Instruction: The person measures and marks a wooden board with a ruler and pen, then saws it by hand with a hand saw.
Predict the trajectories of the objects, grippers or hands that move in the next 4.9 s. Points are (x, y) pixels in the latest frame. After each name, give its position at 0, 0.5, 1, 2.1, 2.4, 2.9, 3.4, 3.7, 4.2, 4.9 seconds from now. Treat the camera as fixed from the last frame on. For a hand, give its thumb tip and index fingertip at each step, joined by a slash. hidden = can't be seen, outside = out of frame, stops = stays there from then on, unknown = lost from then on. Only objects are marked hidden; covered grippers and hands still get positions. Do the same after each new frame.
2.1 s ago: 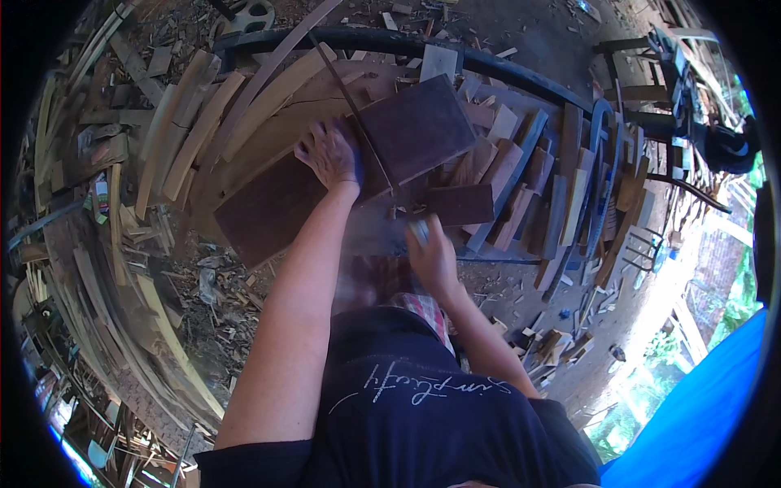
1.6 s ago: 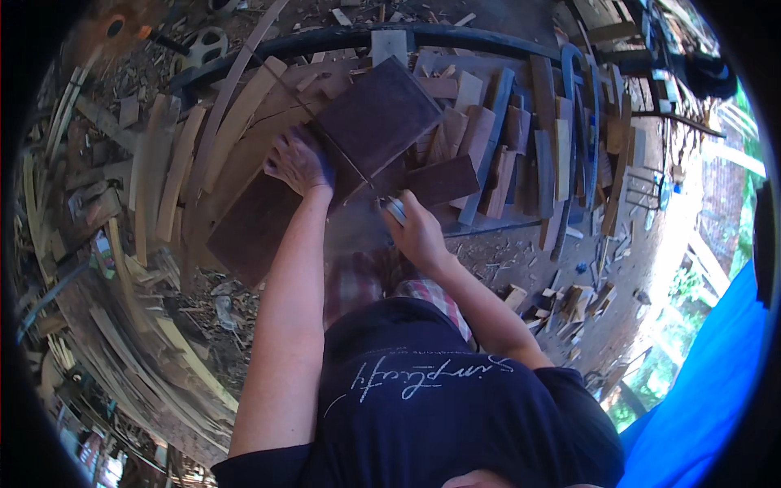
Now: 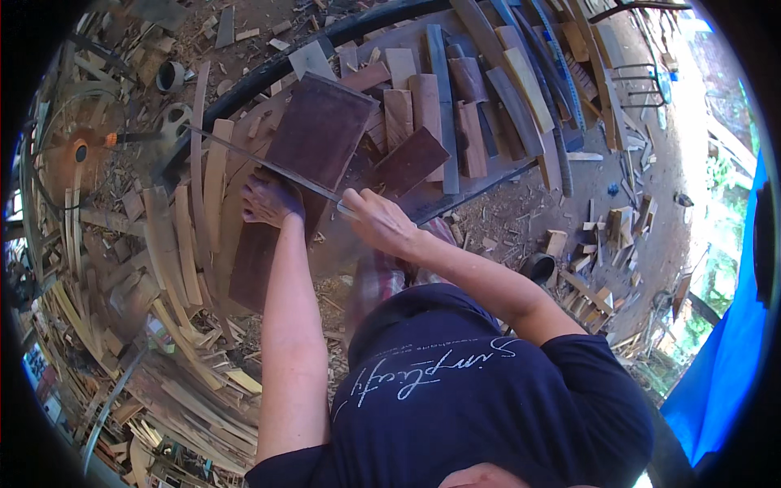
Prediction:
hand saw: (283, 173) (340, 199) (325, 192) (300, 168) (286, 157) (284, 149) (284, 150) (369, 185) (342, 178) (341, 177)
left hand: (259, 169)/(259, 179) (273, 168)/(265, 177) (259, 166)/(261, 177) (271, 169)/(270, 173) stops
right hand: (352, 219)/(352, 202) (423, 262)/(430, 249) (397, 244)/(400, 228) (382, 221)/(393, 211) (369, 209)/(379, 200) (361, 204)/(368, 192) (360, 201)/(366, 190) (453, 251)/(463, 245) (425, 243)/(435, 234) (415, 239)/(426, 231)

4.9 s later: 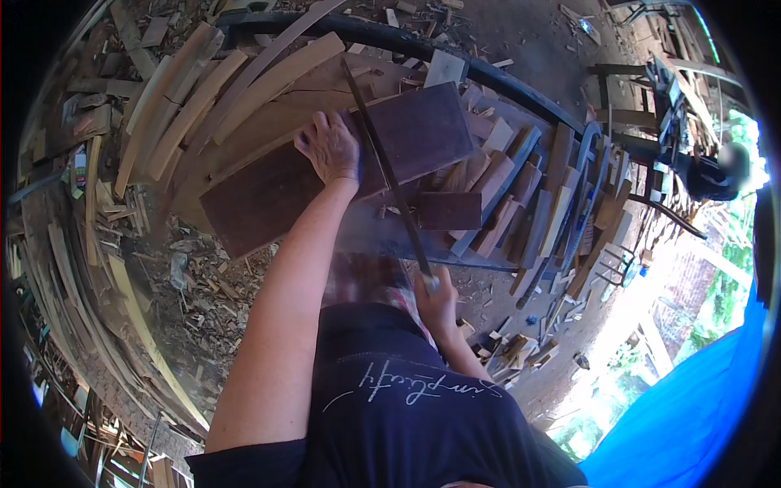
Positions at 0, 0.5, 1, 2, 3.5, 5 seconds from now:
wide dark reddish-brown wooden board: (342, 165) (343, 164) (342, 163) (343, 163) (366, 165) (329, 158)
hand saw: (390, 177) (384, 156) (378, 147) (369, 137) (506, 214) (449, 176)
left hand: (343, 115)/(334, 115) (344, 113)/(336, 115) (342, 114)/(335, 117) (341, 112)/(334, 114) (355, 168)/(344, 148) (330, 116)/(324, 115)
right hand: (414, 271)/(427, 270) (409, 244)/(422, 242) (406, 238)/(418, 238) (399, 235)/(409, 234) (476, 303)/(475, 309) (461, 264)/(468, 270)

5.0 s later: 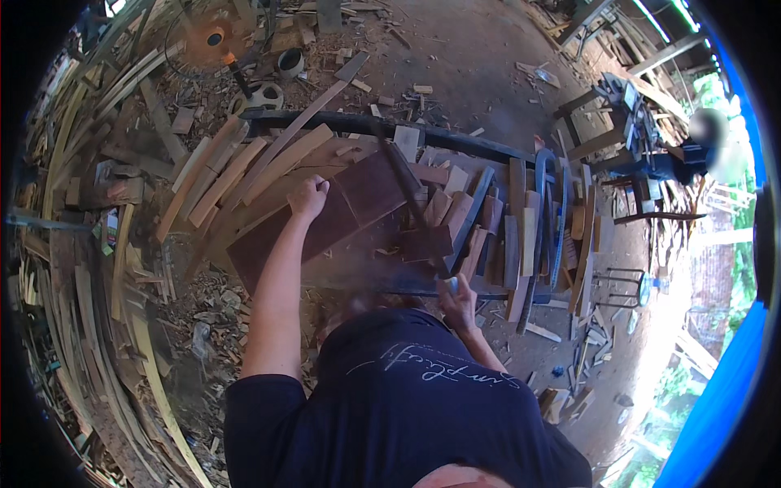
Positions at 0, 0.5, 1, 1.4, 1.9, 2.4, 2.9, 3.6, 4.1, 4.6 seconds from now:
hand saw: (417, 213) (373, 212) (367, 216) (353, 204) (349, 201) (354, 210) (365, 226) (367, 232) (374, 222) (378, 220)
left hand: (328, 184)/(324, 185) (326, 182)/(321, 186) (325, 179)/(323, 187) (325, 180)/(323, 189) (325, 182)/(322, 189) (326, 184)/(323, 191) (327, 184)/(323, 191) (329, 185)/(316, 177) (339, 213)/(315, 196) (333, 183)/(318, 182)
right hand: (441, 284)/(449, 290) (407, 276)/(421, 278) (404, 285)/(418, 286) (387, 270)/(399, 269) (382, 264)/(394, 263) (390, 276)/(402, 273) (400, 291)/(413, 292) (411, 309)/(420, 303) (417, 293)/(425, 283) (421, 292)/(430, 285)

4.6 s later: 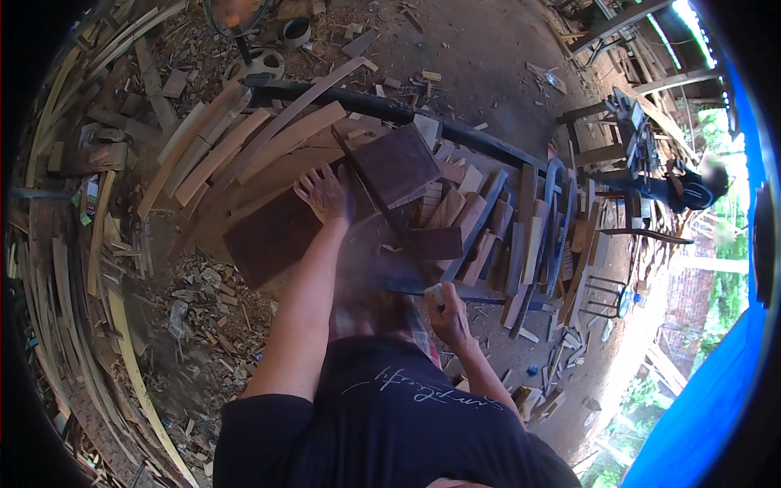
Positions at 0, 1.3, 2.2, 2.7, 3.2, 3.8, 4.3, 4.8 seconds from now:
wide dark reddish-brown wooden board: (333, 201) (343, 210) (347, 211) (348, 215) (344, 208) (343, 207) (348, 203) (341, 200)
hand saw: (388, 216) (394, 223) (352, 171) (364, 175) (382, 208) (380, 204) (369, 195) (363, 185)
left hand: (340, 169)/(322, 165) (334, 178)/(323, 177) (337, 178)/(326, 178) (347, 177)/(336, 174) (340, 171)/(329, 171) (339, 170)/(327, 170) (341, 172)/(329, 174) (333, 180)/(322, 176)
right hand: (429, 297)/(438, 289) (445, 287)/(455, 281) (405, 242)/(415, 237) (401, 240)/(413, 238) (431, 276)/(441, 272) (424, 267)/(432, 262) (417, 266)/(425, 262) (406, 255)/(414, 252)

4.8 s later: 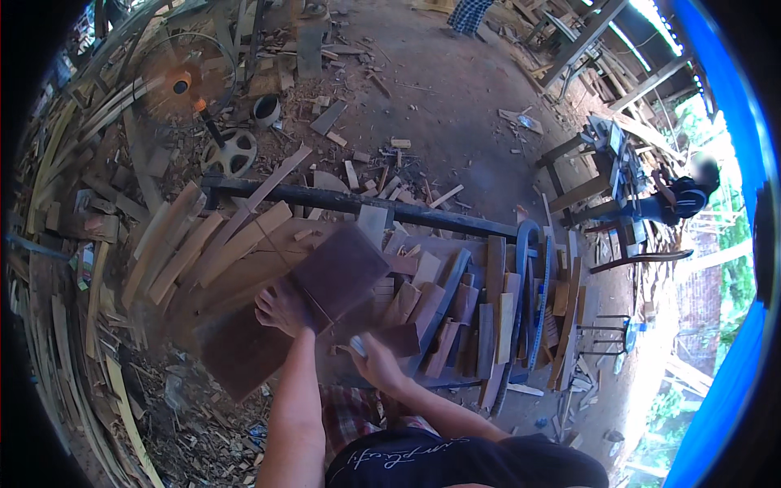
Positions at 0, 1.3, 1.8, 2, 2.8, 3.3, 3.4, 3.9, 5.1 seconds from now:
hand saw: (307, 293) (311, 296) (315, 299) (331, 330) (304, 286) (333, 333) (337, 336) (321, 317) (318, 310)
right hand: (355, 359)/(365, 355) (367, 374)/(378, 371) (361, 368)/(371, 364) (381, 397)/(392, 391) (342, 347)/(352, 337) (387, 399)/(395, 391) (386, 405)/(395, 392) (363, 381)/(368, 370) (360, 373)/(367, 364)

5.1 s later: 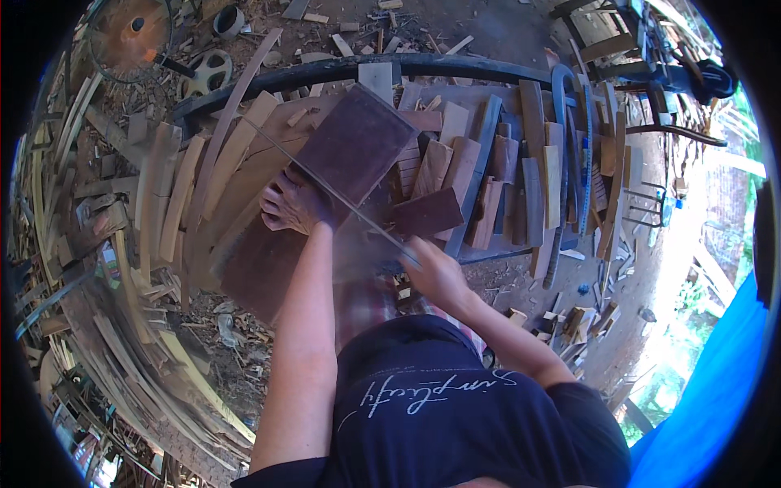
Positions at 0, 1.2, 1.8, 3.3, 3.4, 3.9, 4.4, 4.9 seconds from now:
hand saw: (336, 195) (333, 175) (344, 197) (340, 184) (308, 149) (384, 207) (448, 185) (501, 185)
left hand: (290, 170)/(284, 176) (289, 165)/(286, 172) (286, 167)/(283, 176) (291, 164)/(289, 171) (294, 160)/(292, 166) (290, 160)/(286, 165) (323, 168)/(295, 154) (327, 211)/(315, 182)
right hand: (400, 258)/(406, 245) (380, 236)/(392, 223) (407, 260)/(416, 242) (403, 247)/(416, 235) (374, 217)/(387, 205) (456, 279)/(469, 271) (496, 282)/(508, 278) (512, 268)/(523, 272)

